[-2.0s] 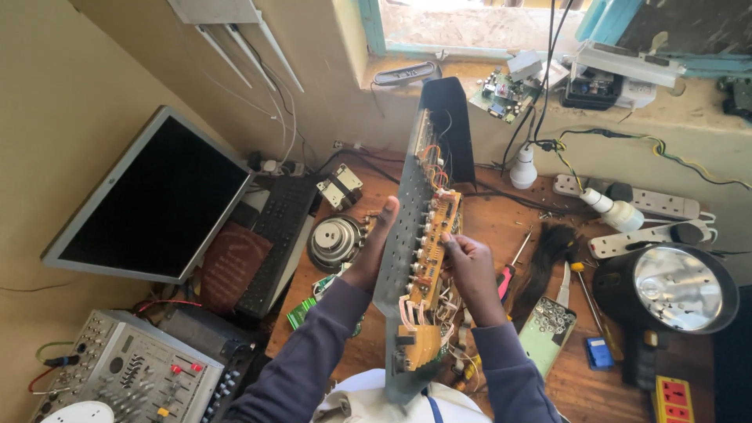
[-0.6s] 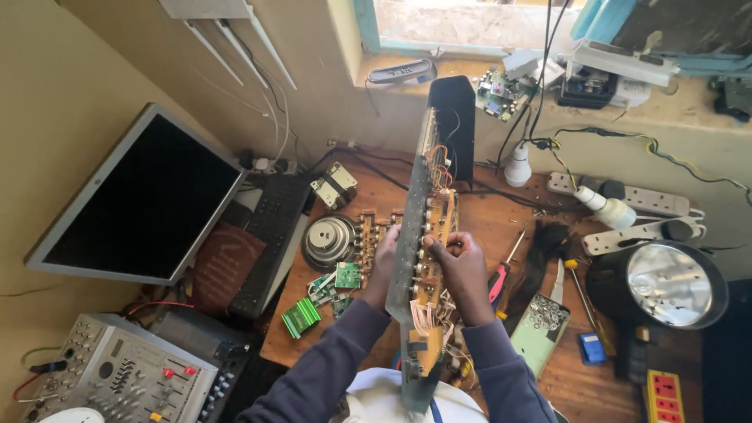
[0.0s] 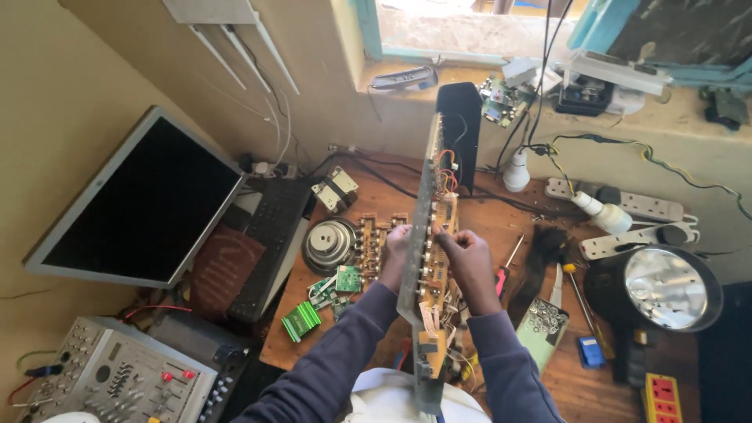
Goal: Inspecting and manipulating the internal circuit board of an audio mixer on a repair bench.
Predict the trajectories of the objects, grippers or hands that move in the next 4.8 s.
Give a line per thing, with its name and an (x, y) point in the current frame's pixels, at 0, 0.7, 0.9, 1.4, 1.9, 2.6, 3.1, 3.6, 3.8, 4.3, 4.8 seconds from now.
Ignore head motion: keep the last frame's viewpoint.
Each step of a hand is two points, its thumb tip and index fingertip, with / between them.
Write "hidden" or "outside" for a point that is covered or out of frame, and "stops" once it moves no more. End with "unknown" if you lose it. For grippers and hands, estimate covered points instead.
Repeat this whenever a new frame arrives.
left hand: (423, 229)/(426, 236) (422, 257)/(423, 257) (423, 253)/(428, 259) (419, 270)/(422, 268) (412, 280)/(418, 285) (424, 290)/(424, 297) (427, 287)/(426, 298) (421, 287)/(424, 294) (420, 285)/(422, 292) stops
right hand: (435, 235)/(445, 247) (432, 258)/(448, 250) (437, 256)/(448, 251) (423, 274)/(439, 256) (426, 270)/(439, 276) (555, 322)/(558, 313) (552, 315)/(563, 313) (546, 314)/(549, 315) (545, 320)/(549, 315) (566, 306)/(565, 298) (545, 310)/(543, 315)

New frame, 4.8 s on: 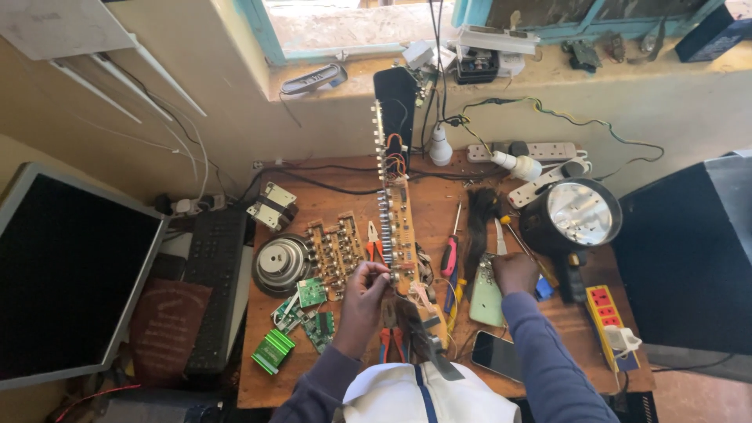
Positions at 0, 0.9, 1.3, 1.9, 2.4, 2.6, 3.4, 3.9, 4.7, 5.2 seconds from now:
small metal nut: hidden hidden (474, 216) (330, 227) hidden hidden hidden (457, 246) (404, 244) (395, 258)
left hand: (387, 274)/(390, 273) (381, 276)/(379, 258) (381, 281)/(383, 274) (379, 284)/(380, 271) (382, 280)/(383, 265) (383, 281)/(383, 266) (380, 281)/(381, 270) (380, 279)/(380, 270) (376, 283)/(380, 275) (366, 271)/(369, 239)
right hand: (499, 262)/(498, 267) (502, 266)/(504, 272) (473, 219)/(479, 218) (331, 232)/(330, 229) (503, 275)/(503, 279) (494, 280)/(497, 282) (494, 276)/(500, 284) (457, 247)/(462, 255) (401, 242)/(400, 243) (396, 258)/(395, 258)

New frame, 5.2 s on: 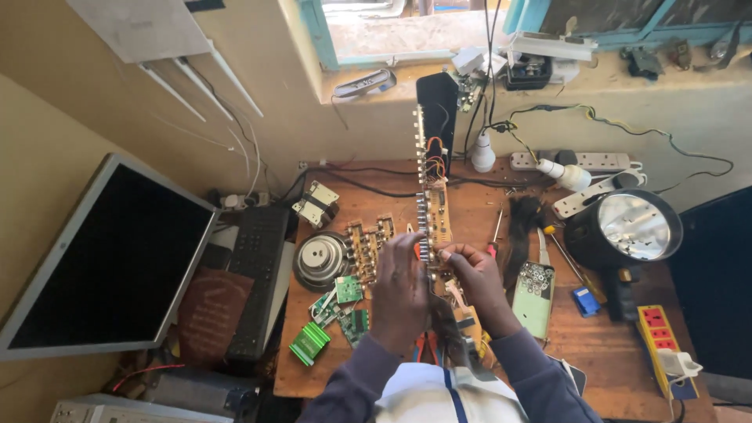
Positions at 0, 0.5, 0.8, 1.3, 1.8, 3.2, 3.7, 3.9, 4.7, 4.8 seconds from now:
black mixer panel with circuit board: (434, 227) (449, 218) (454, 206) (456, 228) (436, 235) (421, 223) (412, 227) (434, 223) (411, 226) (409, 226)
small metal nut: (442, 254) (461, 246) hidden hidden hidden (411, 277) (413, 278) (412, 279) (411, 281) hidden
left hand: (417, 262)/(422, 232) (452, 254)/(453, 242) (460, 242)/(452, 242) (472, 239)/(468, 234) (415, 285)/(414, 280) (410, 277)/(410, 276) (412, 282)/(411, 278) stops
right hand: (443, 254)/(442, 254) (459, 247)/(454, 243) (467, 247)/(462, 242) (459, 258)/(471, 228) (451, 258)/(457, 233) (425, 245)/(421, 234) (394, 218)/(400, 233) (469, 225)/(459, 237) (406, 226)/(414, 234) (405, 226)/(413, 234)

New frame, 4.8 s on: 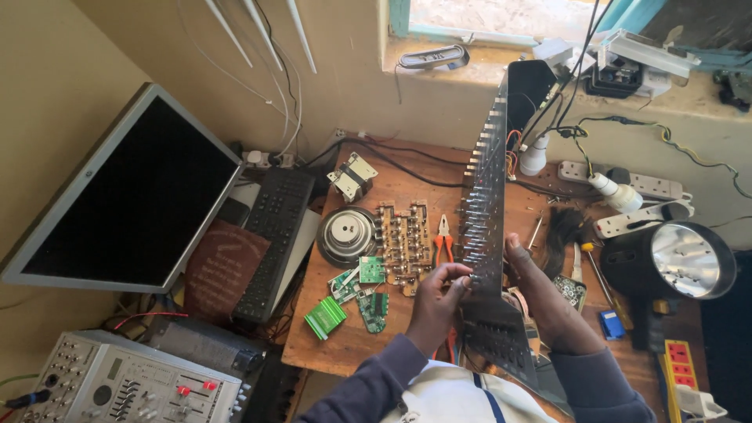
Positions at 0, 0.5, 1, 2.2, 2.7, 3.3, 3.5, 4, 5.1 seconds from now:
black mixer panel with circuit board: (489, 221) (487, 222) (483, 224) (494, 226) (494, 226) (496, 227) (497, 227) (503, 231) (492, 227)
left hand: (467, 278)/(471, 274) (471, 285)/(476, 274) (471, 282)/(462, 259) (481, 285)/(482, 269) (483, 280)/(480, 276) (480, 286)/(484, 273) (483, 277)/(478, 264) (489, 285)/(490, 275) (482, 275)/(467, 260)
right hand: (508, 222)/(490, 230) (510, 221)/(490, 228) (506, 255)/(491, 239) (510, 274)/(512, 253) (515, 277)/(515, 253) (510, 273)/(511, 252) (509, 273)/(510, 253) (514, 274)/(515, 253) (505, 287)/(509, 251)

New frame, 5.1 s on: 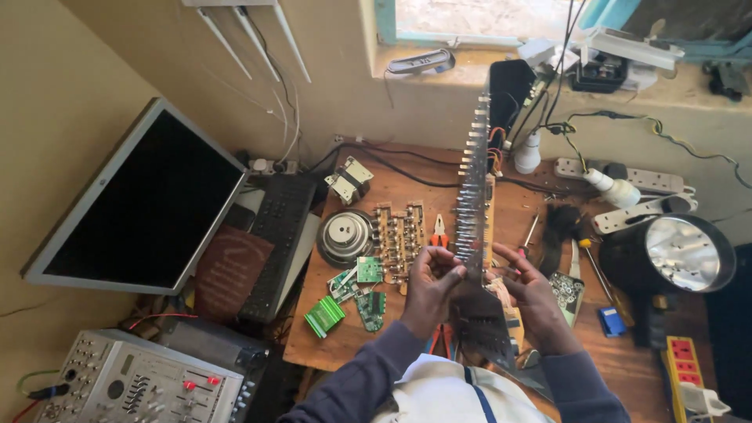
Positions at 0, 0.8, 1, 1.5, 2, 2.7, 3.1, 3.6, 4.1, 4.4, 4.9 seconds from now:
left hand: (467, 268)/(453, 255) (462, 265)/(464, 268) (466, 273)/(462, 257) (452, 266)/(453, 276) (475, 268)/(479, 257) (470, 268)/(468, 266) (465, 274)/(454, 256) (466, 268)/(462, 269) (466, 272)/(465, 262) (468, 271)/(464, 269) (456, 257)/(456, 262)
right hand: (488, 279)/(493, 244) (490, 253)/(491, 247) (489, 250)/(490, 245) (488, 251)/(488, 246) (500, 250)/(498, 244) (494, 262)/(496, 243) (494, 266)/(493, 245) (495, 265)/(493, 244) (494, 264)/(491, 244) (492, 267)/(490, 243) (488, 268)/(487, 243)

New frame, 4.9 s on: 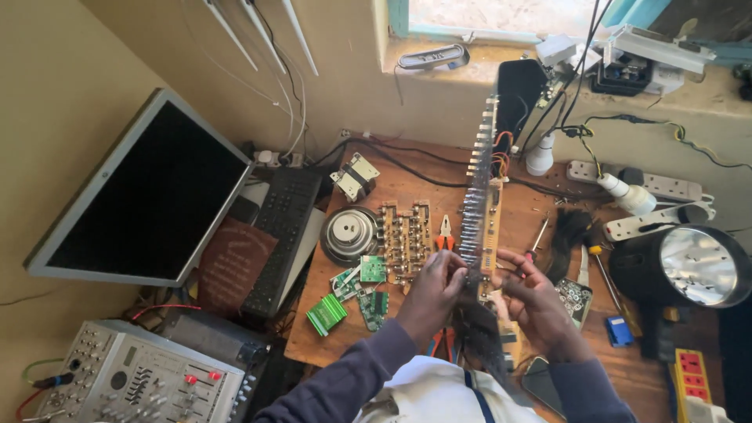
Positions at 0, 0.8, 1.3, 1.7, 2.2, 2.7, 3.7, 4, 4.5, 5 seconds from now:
black mixer panel with circuit board: (483, 223) (497, 221) (495, 226) (498, 225) (500, 224) (500, 223) (507, 225) (539, 236) (525, 233) (500, 231)
red and blue handled pliers: (444, 338) (444, 338) (444, 338) (444, 338) (444, 338) (444, 338) (444, 338) (444, 338) (446, 356) (440, 341)
left hand: (463, 270)/(463, 275) (474, 281)/(471, 277) (471, 269)/(471, 283) (483, 276)/(481, 271) (478, 289)/(480, 280) (477, 279)/(478, 281) (487, 278)/(487, 272) (510, 266)/(496, 225) (516, 275)/(523, 210) (499, 244)/(535, 218)
right hand: (495, 282)/(496, 254) (492, 278)/(507, 253) (488, 279)/(509, 249) (495, 280)/(514, 248) (497, 282)/(517, 248) (497, 278)/(509, 250) (501, 270)/(515, 253) (552, 290)/(550, 275) (456, 362)/(469, 367) (427, 368)/(451, 355)

